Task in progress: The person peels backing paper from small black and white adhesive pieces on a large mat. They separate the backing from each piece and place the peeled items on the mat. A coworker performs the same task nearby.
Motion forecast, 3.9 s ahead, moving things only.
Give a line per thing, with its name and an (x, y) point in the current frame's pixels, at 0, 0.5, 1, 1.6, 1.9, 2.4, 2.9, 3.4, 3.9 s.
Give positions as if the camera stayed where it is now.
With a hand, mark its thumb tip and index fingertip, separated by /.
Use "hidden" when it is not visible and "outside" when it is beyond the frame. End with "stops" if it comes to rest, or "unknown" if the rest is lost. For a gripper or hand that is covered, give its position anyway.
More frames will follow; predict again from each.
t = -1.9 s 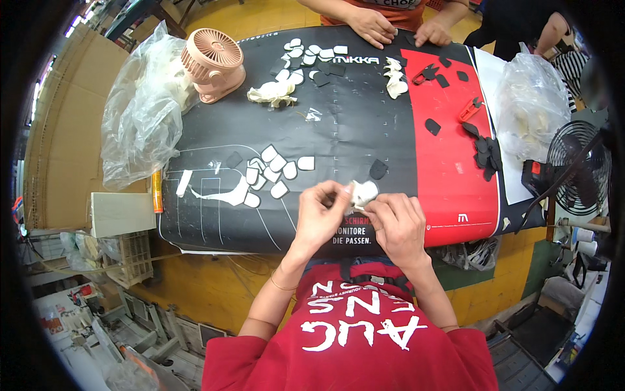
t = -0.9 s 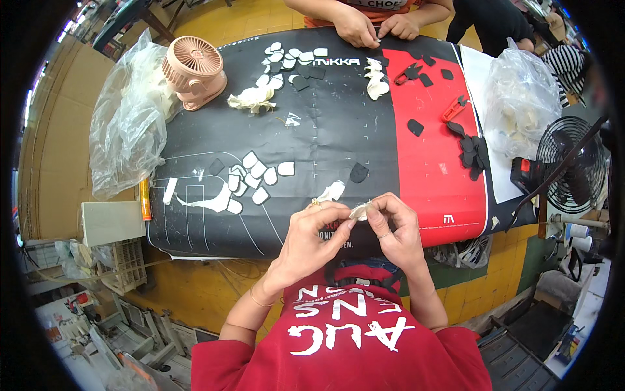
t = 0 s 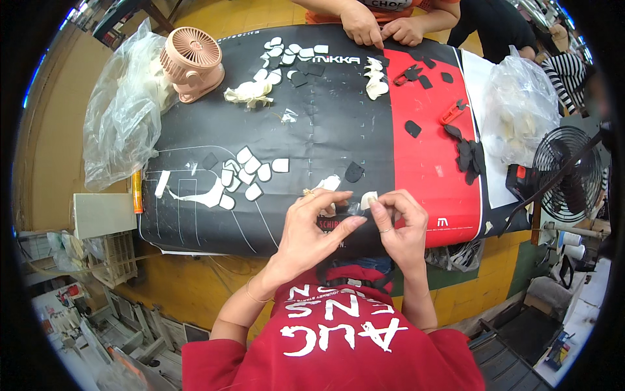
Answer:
white adhesive piece: (368, 200) (367, 188) (352, 177) (348, 179) (349, 179) (349, 178) (348, 177) (267, 136) (267, 136)
left hand: (357, 222)/(350, 197) (354, 201)/(350, 186) (351, 204)/(346, 185) (349, 206)/(344, 188) (349, 206)/(345, 187) (348, 204)/(347, 185) (349, 203)/(345, 183) (346, 202)/(345, 183) (357, 189)/(352, 179)
right hand: (371, 203)/(377, 204) (371, 186)/(371, 181) (355, 172)/(358, 170) (353, 175)/(358, 174) (354, 174)/(359, 170) (354, 172)/(362, 170) (356, 170)/(364, 162) (352, 156)/(367, 147) (411, 141)/(424, 131)

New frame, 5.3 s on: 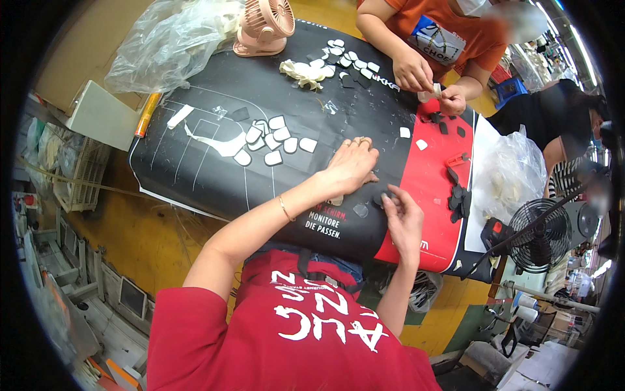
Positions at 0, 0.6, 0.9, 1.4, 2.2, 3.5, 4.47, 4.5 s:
crumpled white backing strip: (338, 179) (338, 179) (334, 184) (371, 156) stops
white adhesive piece: hidden (317, 186) (320, 188) (319, 183) (354, 236) (365, 229) (369, 197) (369, 197)
black rounded piece: (381, 198) hidden hidden hidden (372, 189) (372, 189) hidden hidden
left hand: (372, 179)/(369, 160) (306, 175)/(310, 158) (316, 188)/(317, 177) (316, 185)/(310, 182) (331, 238)/(342, 234) (354, 227)/(362, 227) (349, 206)/(357, 196) (349, 207)/(357, 197)
right hand: (384, 199)/(390, 189) (344, 188)/(349, 176) (334, 185)/(338, 177) (362, 158)/(378, 143) (355, 247)/(359, 217) (370, 226)/(365, 223) (373, 196)/(374, 197) (373, 195)/(374, 197)

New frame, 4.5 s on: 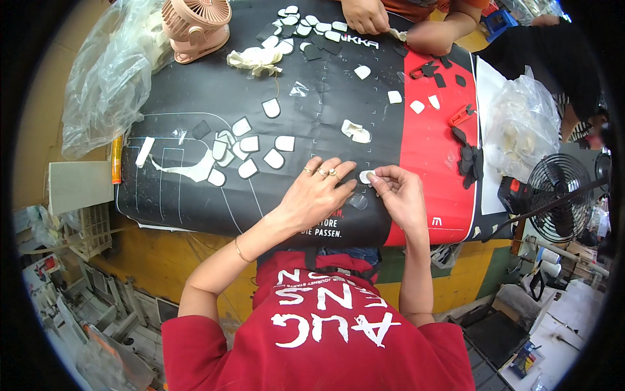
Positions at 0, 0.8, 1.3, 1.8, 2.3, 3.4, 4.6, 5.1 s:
white adhesive piece: (367, 177) (365, 176) (368, 173) (256, 159) stops
bunch of black pieces: (471, 162) (471, 162) (471, 162) (471, 162) (471, 162) (465, 158) (427, 175) (410, 178)
left hand: (347, 195)/(353, 182) (343, 195)/(356, 177) (340, 197)/(356, 177) (356, 191)/(358, 172) (352, 169)/(348, 159) (324, 193)/(327, 177) (404, 197)/(401, 161) (386, 185)/(385, 173)
right hand: (372, 176)/(373, 175) (369, 175)/(372, 176) (366, 170)/(389, 158) (388, 162)/(397, 160) (409, 177)/(410, 173) (448, 159)/(472, 151) (435, 178)/(437, 163) (423, 175)/(444, 160)

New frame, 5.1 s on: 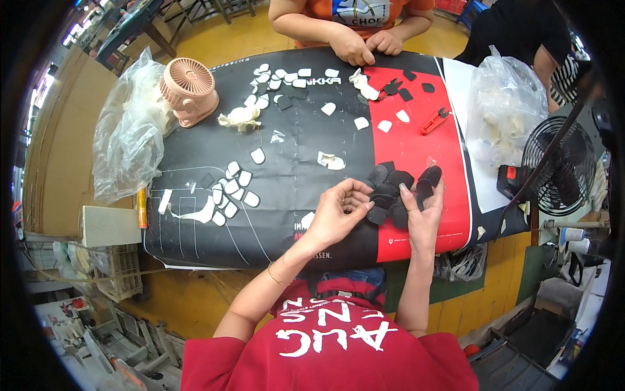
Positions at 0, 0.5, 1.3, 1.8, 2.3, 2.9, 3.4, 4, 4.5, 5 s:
bunch of black pieces: (389, 194) (401, 196) (352, 181) (354, 208) (408, 195) (359, 212) (391, 220) (377, 212) (395, 193) (396, 192)
small clump of black pieces: (428, 182) (430, 181) (441, 175) (444, 186) stops
left hand: (370, 205)/(368, 194) (361, 198)/(357, 176) (331, 171)/(334, 164) (346, 204)/(343, 194) (320, 190)/(307, 185) (354, 189)/(354, 198) (355, 185)/(351, 175) (371, 206)/(370, 197) (389, 195)/(392, 184) (387, 196)/(391, 184)
right hand: (403, 188)/(425, 169) (410, 190)/(427, 160) (430, 171)/(453, 152) (358, 212)/(363, 201) (400, 188)/(408, 178) (364, 212)/(374, 201) (378, 220)/(390, 202) (389, 206)/(383, 198) (399, 199)/(403, 191) (397, 200)/(399, 193)

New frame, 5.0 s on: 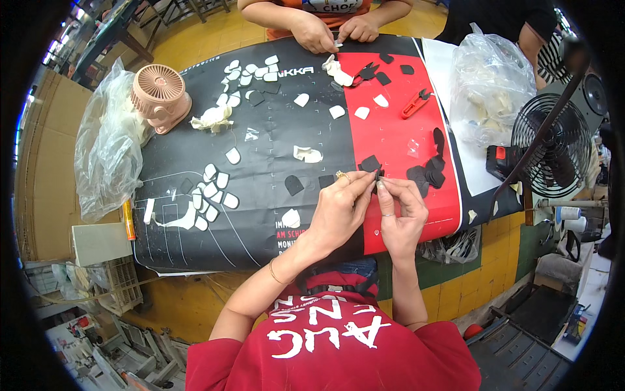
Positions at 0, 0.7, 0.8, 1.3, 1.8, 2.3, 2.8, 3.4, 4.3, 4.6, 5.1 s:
bunch of black pieces: (377, 182) (386, 197) (381, 201) (384, 202) (364, 203) (382, 202) (358, 186) (362, 188) (364, 218) (347, 204) (282, 195)
black rounded piece: hidden hidden hidden hidden (353, 186) (278, 120) (282, 131) stops
black rounded piece: hidden hidden hidden hidden hidden hidden hidden hidden hidden (353, 196) (369, 140)
left hand: (369, 187)/(372, 174) (365, 166)/(365, 155) (373, 179)/(374, 170) (265, 153)/(263, 141) (348, 188)/(342, 185) (277, 122)/(272, 116) (359, 204)/(351, 189) (354, 193)/(354, 184) (366, 211)/(370, 202) (338, 202)/(341, 196) (270, 188)/(277, 183)
right hand: (380, 189)/(381, 183) (394, 178)/(390, 178) (385, 181)/(381, 178) (391, 175)/(383, 172) (357, 194)/(365, 165) (384, 192)/(393, 169) (372, 189)/(386, 157) (367, 199)/(417, 167) (374, 207)/(386, 178) (349, 207)/(360, 188) (357, 131)/(365, 127)

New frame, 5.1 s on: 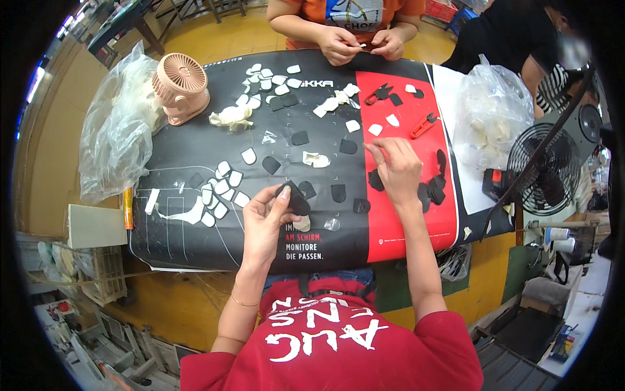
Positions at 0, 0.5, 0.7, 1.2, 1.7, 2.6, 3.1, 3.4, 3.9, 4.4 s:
bunch of black pieces: (296, 198) (337, 209) (358, 196) (324, 189) (331, 200) (259, 193) (319, 214) (333, 218) (335, 218) (297, 207)
black rounded piece: (381, 154) (378, 179) (375, 184) (347, 168) stops
left hand: (286, 191)/(291, 187) (336, 199)/(342, 197) (359, 183)/(365, 184) (312, 183)/(319, 180) (327, 191)/(330, 189) (252, 193)/(256, 187) (309, 213)/(319, 205) (326, 229)/(333, 208) (329, 231)/(331, 212) (289, 216)/(291, 199)
right hand: (371, 145)/(378, 142) (375, 191)/(384, 177) (380, 191)/(388, 186) (355, 184)/(358, 173) (336, 216)/(346, 212) (400, 208)/(400, 202) (381, 226)/(392, 212) (339, 234)/(341, 216) (341, 229)/(343, 216) (405, 188)/(404, 187)

